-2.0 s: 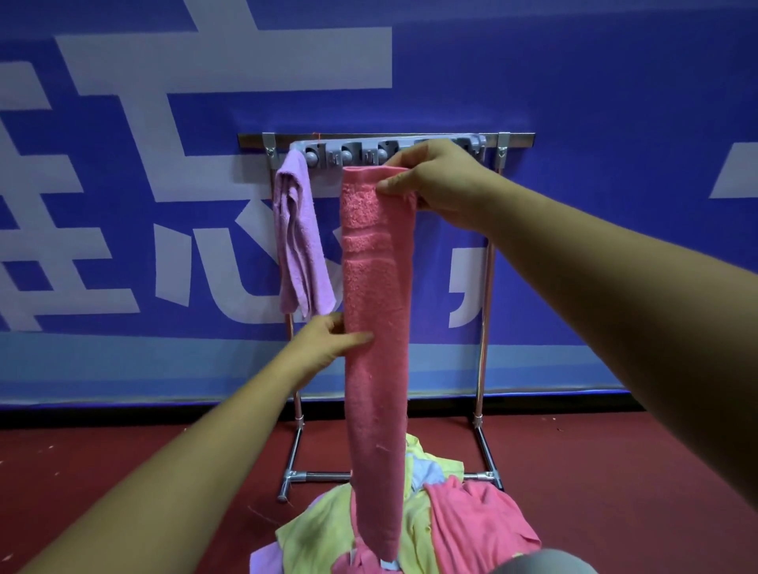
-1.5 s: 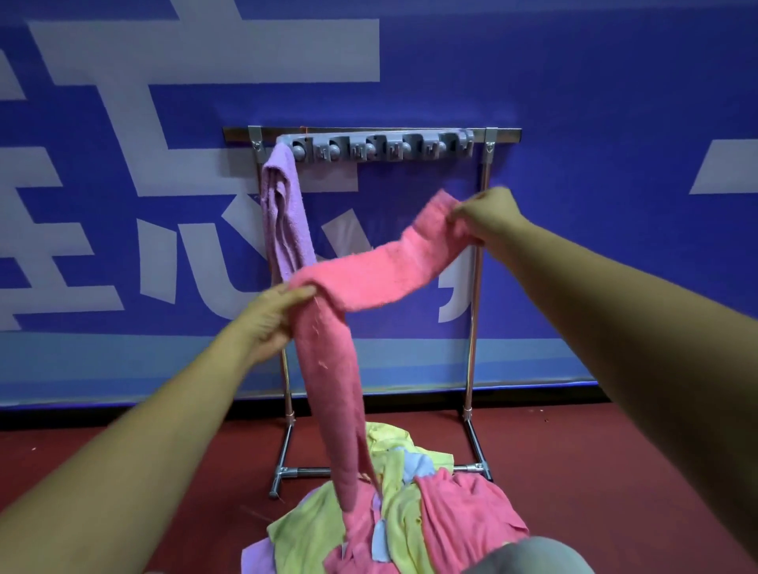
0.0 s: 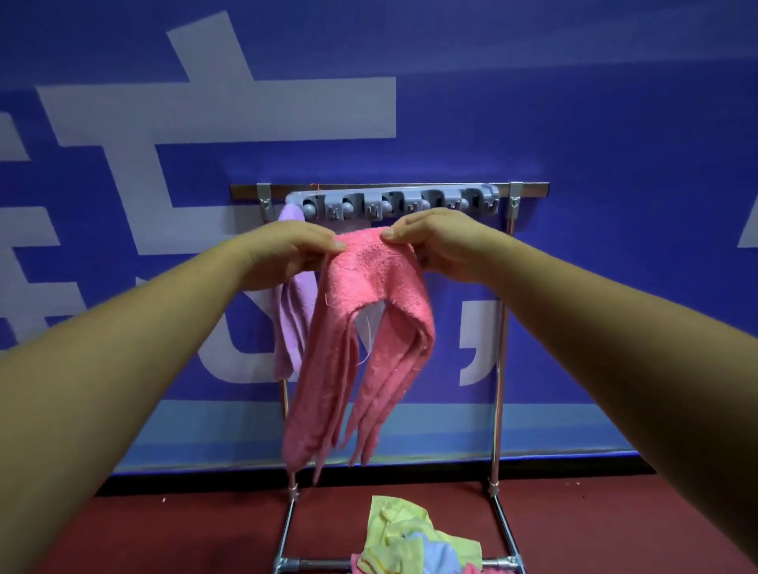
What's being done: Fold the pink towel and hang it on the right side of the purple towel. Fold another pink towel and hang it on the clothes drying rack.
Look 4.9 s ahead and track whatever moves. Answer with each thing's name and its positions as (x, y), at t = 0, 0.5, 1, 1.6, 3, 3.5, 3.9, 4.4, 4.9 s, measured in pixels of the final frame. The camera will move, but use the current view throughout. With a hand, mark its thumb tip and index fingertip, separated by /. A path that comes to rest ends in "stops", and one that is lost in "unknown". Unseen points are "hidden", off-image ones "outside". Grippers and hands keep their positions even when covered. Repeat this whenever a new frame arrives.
pink towel: (370, 272) (321, 209) (313, 242) (314, 250) (336, 250) stops
pink towel: hidden hidden hidden hidden outside outside outside outside (379, 487)
left hand: (345, 251)/(351, 255) (315, 200)/(321, 197) (316, 211)/(312, 209) (319, 216)/(326, 209) outside outside (352, 545)/(360, 543) (323, 430)/(324, 433) (285, 293)/(297, 281)
right hand: (383, 241)/(389, 242) (353, 202)/(358, 199) (355, 202)/(354, 199) (347, 221)/(354, 233) outside outside (371, 571)/(384, 566) (410, 473)/(423, 473) (488, 317)/(508, 331)

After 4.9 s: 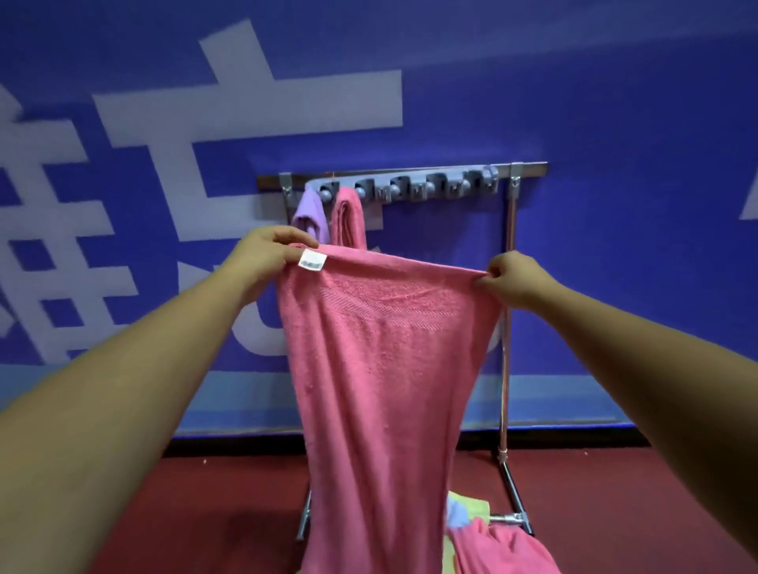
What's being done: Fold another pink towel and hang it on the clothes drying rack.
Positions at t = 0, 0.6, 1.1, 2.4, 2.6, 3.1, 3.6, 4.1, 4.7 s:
pink towel: (385, 408) (400, 387) (412, 400) (386, 391) (389, 368) (378, 383) (387, 394) (398, 396) (361, 397)
left hand: (307, 259)/(317, 249) (304, 238)/(301, 250) (336, 236)/(355, 232) (337, 265)/(323, 275) (341, 203)/(343, 210) (328, 224)/(329, 207) (348, 249)/(351, 242) (391, 261)/(398, 261) (378, 217)/(376, 223)
right hand: (481, 279)/(497, 289) (499, 225)/(509, 227) (466, 213)/(470, 218) (442, 238)/(440, 248) (439, 205)/(444, 204) (441, 219)/(438, 227) (439, 219)/(435, 219) (420, 231)/(418, 230) (387, 223)/(383, 223)

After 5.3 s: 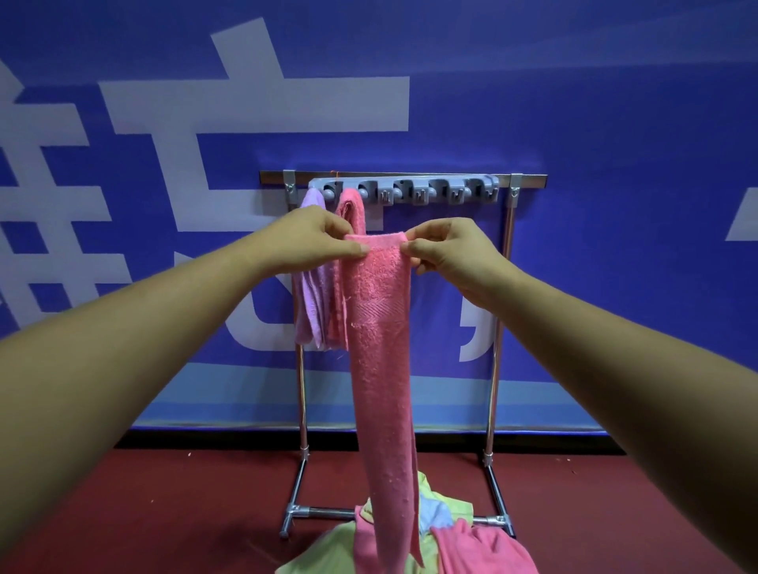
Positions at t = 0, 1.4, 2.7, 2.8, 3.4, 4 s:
pink towel: (383, 402) (395, 400) (397, 327) (398, 319) (409, 268) (385, 231)
left hand: (374, 249)/(356, 261) (402, 418)/(401, 407) (392, 311)/(387, 321) (392, 316)/(396, 324) (406, 234)/(404, 237) (375, 195)/(373, 189)
right hand: (406, 249)/(402, 250) (409, 220)/(409, 218) (407, 271)/(420, 277) (421, 264)/(433, 271) (427, 220)/(436, 229) (395, 186)/(406, 195)

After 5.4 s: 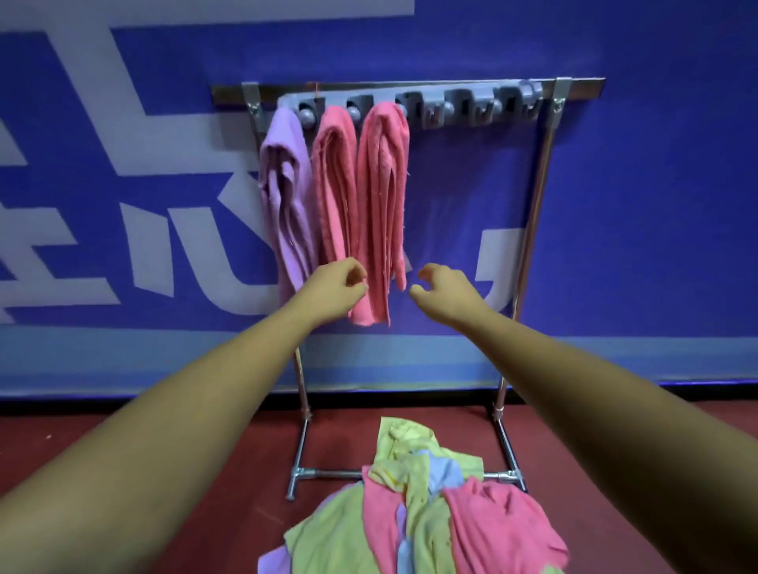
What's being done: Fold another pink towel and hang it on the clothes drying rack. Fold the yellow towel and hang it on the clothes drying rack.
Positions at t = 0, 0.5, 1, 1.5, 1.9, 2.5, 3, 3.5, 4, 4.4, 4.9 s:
yellow towel: (330, 535) (330, 535) (330, 535) (342, 553) (345, 482) (351, 501) (352, 531) (357, 512) (359, 543) (357, 541) (356, 525)
left hand: (359, 289)/(362, 283) (355, 452)/(355, 451) (326, 524)/(324, 526) (344, 565)/(337, 564) (347, 473)/(338, 478) (352, 456)/(354, 460) (344, 424)/(366, 424) (341, 426)/(341, 387) (340, 417)/(331, 431) (348, 449)/(320, 451) (305, 411)/(315, 412)
right hand: (417, 288)/(423, 286) (409, 443)/(415, 431) (369, 518)/(375, 513) (359, 547)/(356, 544) (368, 478)/(367, 479) (399, 396)/(397, 402) (377, 452)/(380, 451) (375, 446)/(380, 453) (352, 484)/(360, 450) (393, 427)/(393, 442) (414, 432)/(404, 430)

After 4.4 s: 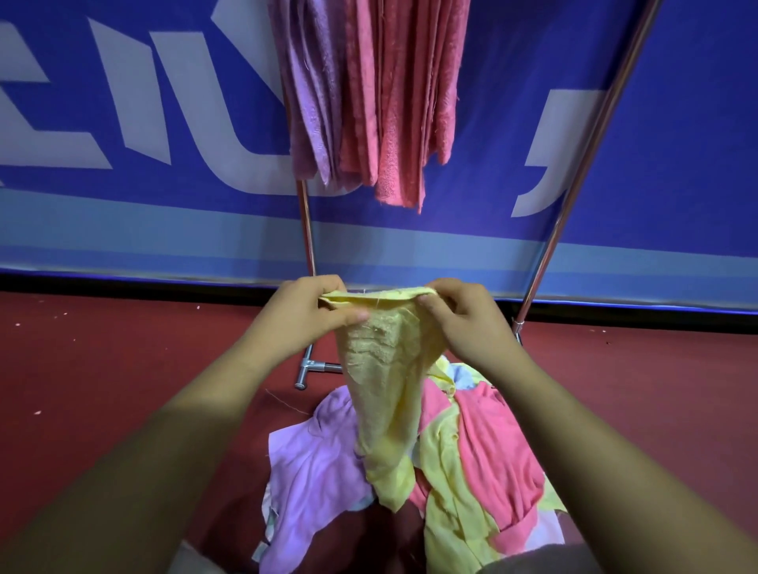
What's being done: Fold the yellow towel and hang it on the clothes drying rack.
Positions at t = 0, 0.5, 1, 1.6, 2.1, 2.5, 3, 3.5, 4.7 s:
yellow towel: (386, 385) (383, 373) (384, 378) (400, 388) (395, 397) (400, 390) (405, 368) (425, 366) (557, 346)
left hand: (369, 313)/(336, 314) (320, 273)/(331, 273) (334, 340)/(323, 335) (364, 302)/(372, 287) (389, 321)/(395, 320) (375, 354)/(364, 344) (368, 280)/(355, 281) (356, 222)/(350, 221) outside
right hand: (423, 295)/(422, 312) (445, 306)/(434, 304) (467, 283)/(467, 285) (480, 285)/(473, 273) (403, 316)/(397, 318) (424, 304)/(433, 314) (468, 271)/(477, 282) (499, 220)/(512, 230) outside

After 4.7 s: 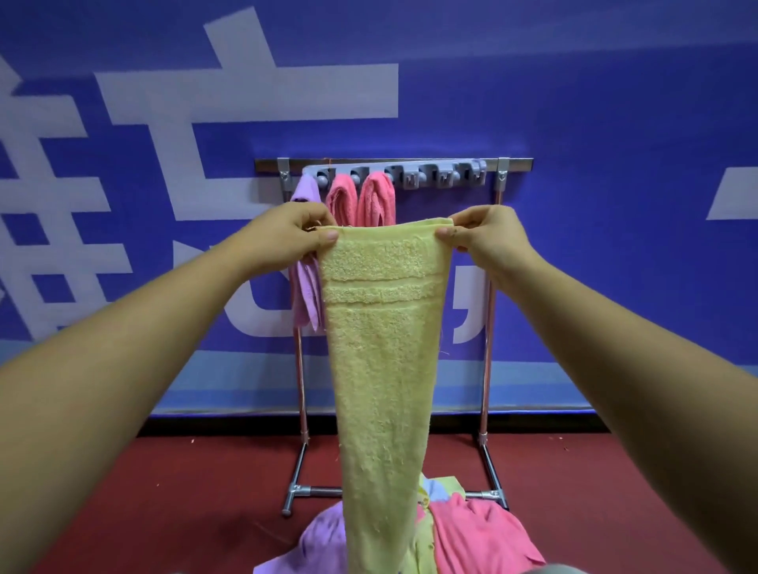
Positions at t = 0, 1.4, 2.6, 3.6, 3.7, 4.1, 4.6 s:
yellow towel: (384, 391) (372, 400) (383, 392) (398, 332) (404, 331) (362, 360) (382, 350)
left hand: (338, 233)/(336, 242) (388, 240)/(382, 240) (381, 251)/(381, 253) (403, 397)/(396, 388) (400, 399)/(389, 394) (366, 307)/(375, 310) (394, 296)/(410, 297)
right hand: (436, 230)/(442, 229) (394, 243)/(384, 245) (412, 246)/(403, 250) (418, 198)/(418, 205) (441, 198)/(440, 205) (493, 327)/(490, 326) (396, 284)/(390, 300)

